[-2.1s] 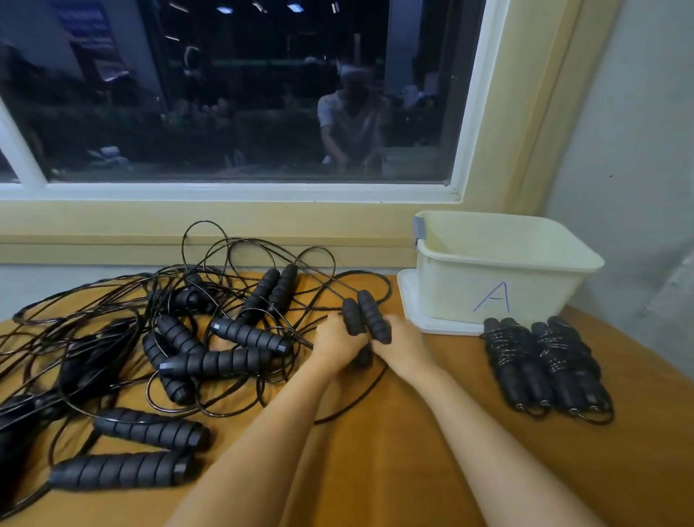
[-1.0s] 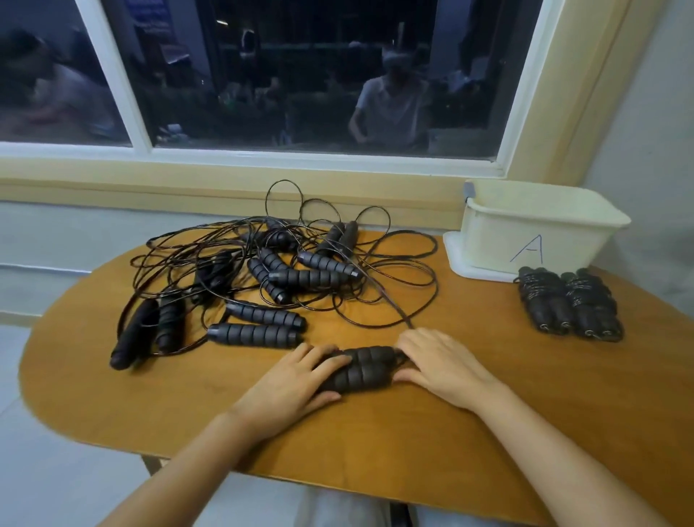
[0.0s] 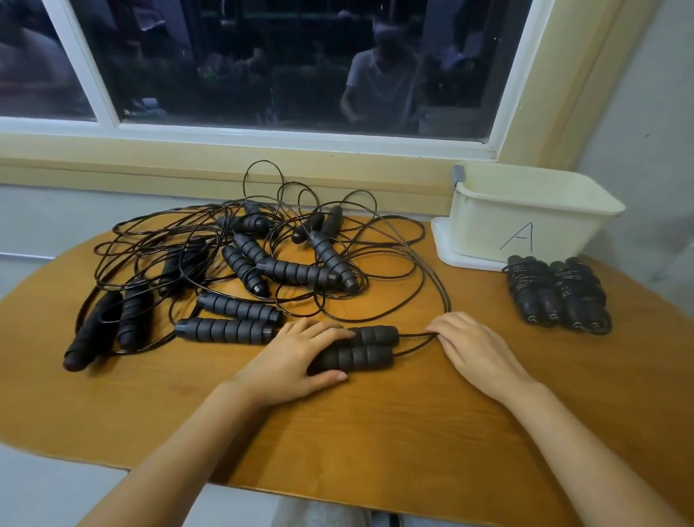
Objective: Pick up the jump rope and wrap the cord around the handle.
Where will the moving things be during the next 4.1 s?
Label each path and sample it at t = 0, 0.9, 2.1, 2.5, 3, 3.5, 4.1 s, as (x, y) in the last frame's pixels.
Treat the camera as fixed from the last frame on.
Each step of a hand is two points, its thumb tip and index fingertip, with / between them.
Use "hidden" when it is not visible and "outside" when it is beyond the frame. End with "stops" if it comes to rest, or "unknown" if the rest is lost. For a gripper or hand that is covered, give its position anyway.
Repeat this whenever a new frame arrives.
black jump rope with foam handles: (352, 349) (365, 343) (349, 331) (348, 327) (348, 335) (349, 342) (347, 319)
left hand: (349, 370)/(355, 328) (334, 212)/(336, 201) (324, 186)/(321, 191) (292, 159)/(293, 167) (326, 187)/(320, 195) (299, 191)/(311, 179) (295, 166)/(301, 158)
right hand: (441, 337)/(426, 327) (375, 228)/(366, 211) (348, 169)/(352, 166) (397, 151)/(401, 146) (364, 185)/(364, 185) (389, 204)/(399, 171) (360, 149)/(367, 174)

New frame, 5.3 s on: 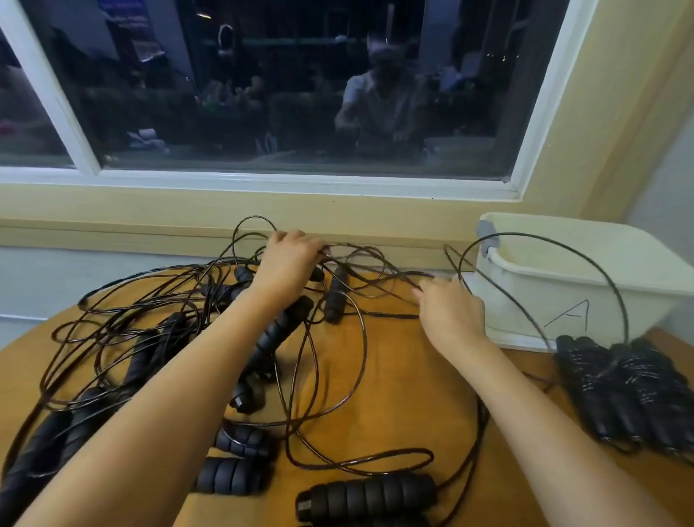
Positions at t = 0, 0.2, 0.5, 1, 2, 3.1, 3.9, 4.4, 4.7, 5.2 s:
black jump rope with foam handles: (367, 504) (365, 504) (366, 505) (367, 504) (366, 506) (364, 507) (361, 517) outside outside outside
tangle of black jump ropes: (190, 342) (194, 343) (193, 344) (189, 343) (188, 344) (199, 339) (187, 347) (139, 377) (214, 351) (182, 378)
left hand: (322, 252)/(327, 246) (323, 276)/(332, 264) (324, 290)/(331, 272) (343, 294)/(331, 262) (313, 289)/(333, 263) (376, 297)/(381, 286) (419, 298)/(420, 268) (384, 297)/(387, 304) (249, 288)/(258, 296) (323, 367)/(329, 349)
right hand: (414, 286)/(422, 282) (384, 291)/(377, 221) (353, 301)/(346, 250) (364, 273)/(369, 267) (382, 278)/(393, 289) (420, 267)/(425, 281) (401, 289)/(401, 280) (411, 305)/(418, 295) (411, 387)/(402, 329) (442, 507)/(441, 495)

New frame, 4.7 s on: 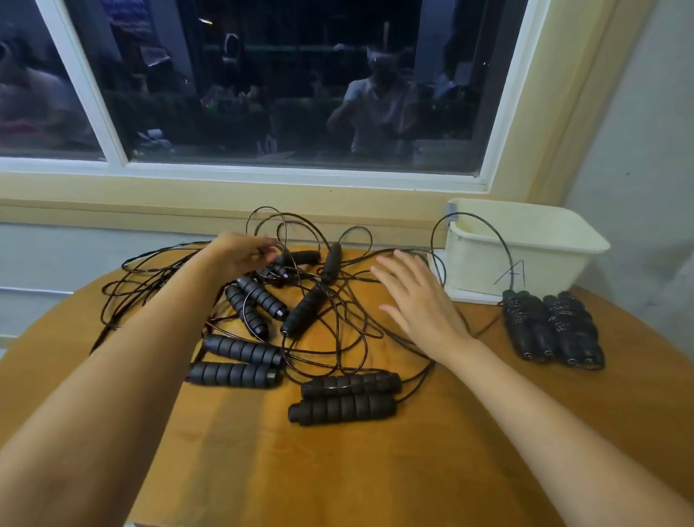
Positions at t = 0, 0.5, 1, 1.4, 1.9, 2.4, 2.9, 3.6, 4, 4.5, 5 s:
black jump rope with foam handles: (347, 398) (347, 398) (356, 420) (373, 450) (367, 454) (367, 433) (367, 436) (377, 437) (372, 397) (372, 388) (369, 391)
tangle of black jump ropes: (236, 299) (219, 307) (219, 317) (219, 317) (219, 317) (226, 311) (219, 319) stops
left hand: (269, 242)/(274, 249) (322, 287)/(326, 279) (366, 438)/(367, 375) (377, 478)/(368, 418) (361, 394)/(381, 365) (328, 329)/(344, 307) (370, 390)/(379, 374) (366, 471)/(377, 422) (356, 420)/(368, 382) (359, 404)/(369, 366) (354, 408)/(367, 370)
right hand: (383, 308)/(378, 267) (403, 385)/(403, 382) (403, 429)/(413, 428) (434, 452)/(438, 451) (387, 485)/(371, 412) (383, 456)/(368, 399) (385, 466)/(375, 397) (430, 438)/(433, 435) (433, 398)/(423, 375) (470, 420)/(467, 412) (456, 428)/(458, 417)

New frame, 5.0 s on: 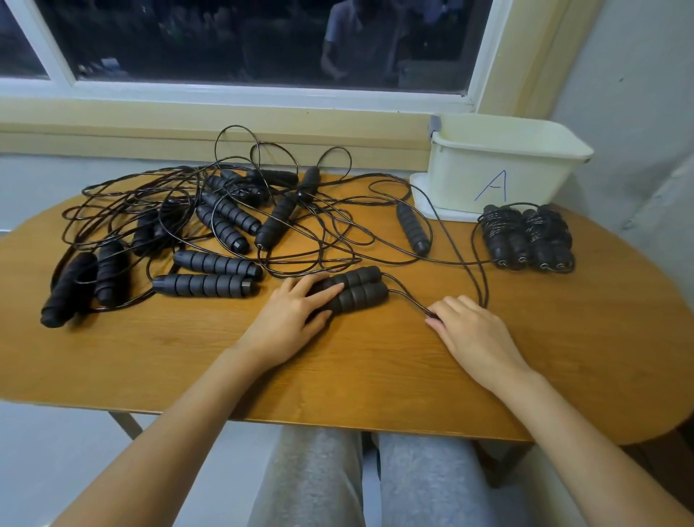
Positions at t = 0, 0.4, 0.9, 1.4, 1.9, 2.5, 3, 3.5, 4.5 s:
black jump rope with foam handles: (345, 292) (344, 290) (345, 291) (344, 293) (345, 291) (346, 290) (377, 330) (338, 272) (363, 256)
bundled black jump rope: (506, 236) (506, 236) (482, 248) stops
left hand: (330, 310)/(343, 275) (330, 306)/(339, 276) (331, 306)/(340, 276) (355, 334)/(340, 277) (334, 312)/(340, 277) (332, 312)/(340, 274) (348, 341)/(368, 303) (310, 316)/(300, 260) (354, 271)/(357, 237)
right hand: (429, 325)/(431, 315) (406, 336)/(413, 329) (327, 354)/(342, 360) (321, 366)/(334, 365) (361, 352)/(363, 355) (404, 318)/(399, 315) (404, 276)/(408, 290) (334, 261)/(338, 287) (355, 284)/(356, 261)

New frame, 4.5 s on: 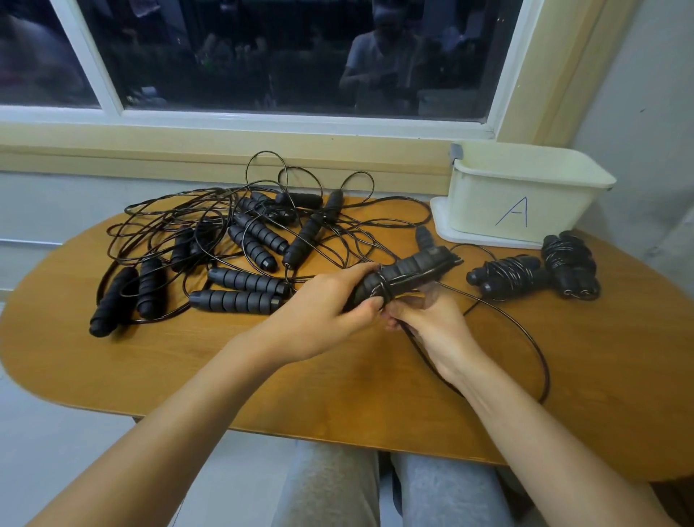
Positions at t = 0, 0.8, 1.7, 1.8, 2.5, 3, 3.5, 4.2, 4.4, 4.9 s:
black jump rope with foam handles: (390, 279) (356, 277) (348, 273) (346, 269) (366, 275) (333, 238) (324, 249) (351, 262) (351, 251) (368, 259)
left hand: (383, 294)/(385, 261) (361, 296)/(352, 248) (349, 306)/(324, 262) (359, 298)/(319, 257) (391, 305)/(359, 264) (350, 257)/(325, 229) (339, 269)/(327, 225) (353, 301)/(319, 260) (372, 283)/(329, 244) (375, 270)/(358, 287)
right hand: (382, 306)/(383, 283) (415, 330)/(415, 344) (375, 277)/(372, 295) (378, 300)/(373, 306) (379, 346)/(372, 323) (409, 323)/(415, 327) (439, 246)/(460, 281) (391, 257)/(389, 284) (384, 277)/(374, 296) (372, 283)/(376, 284)

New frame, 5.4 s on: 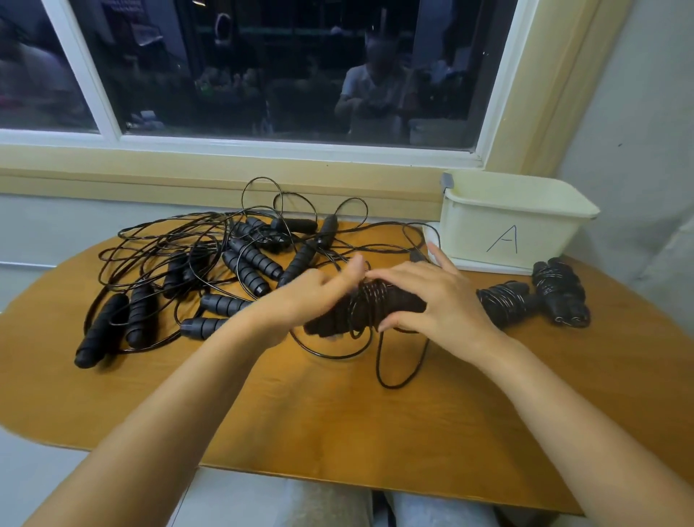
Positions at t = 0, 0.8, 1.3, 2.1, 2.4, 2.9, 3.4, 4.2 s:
black jump rope with foam handles: (365, 306) (417, 267) (407, 267) (408, 283) (412, 278) (403, 280) (398, 288) (431, 281)
left hand: (363, 259)/(361, 309) (402, 275)/(397, 245) (391, 279)/(386, 247) (406, 293)/(400, 264) (397, 282)/(392, 257) (399, 286)/(378, 247) (404, 292)/(379, 259) (414, 314)/(405, 283)
right hand: (373, 318)/(365, 264) (417, 272)/(431, 263) (414, 271)/(428, 242) (386, 310)/(412, 254) (398, 298)/(422, 253) (400, 294)/(414, 254) (394, 295)/(409, 257) (429, 281)/(444, 241)

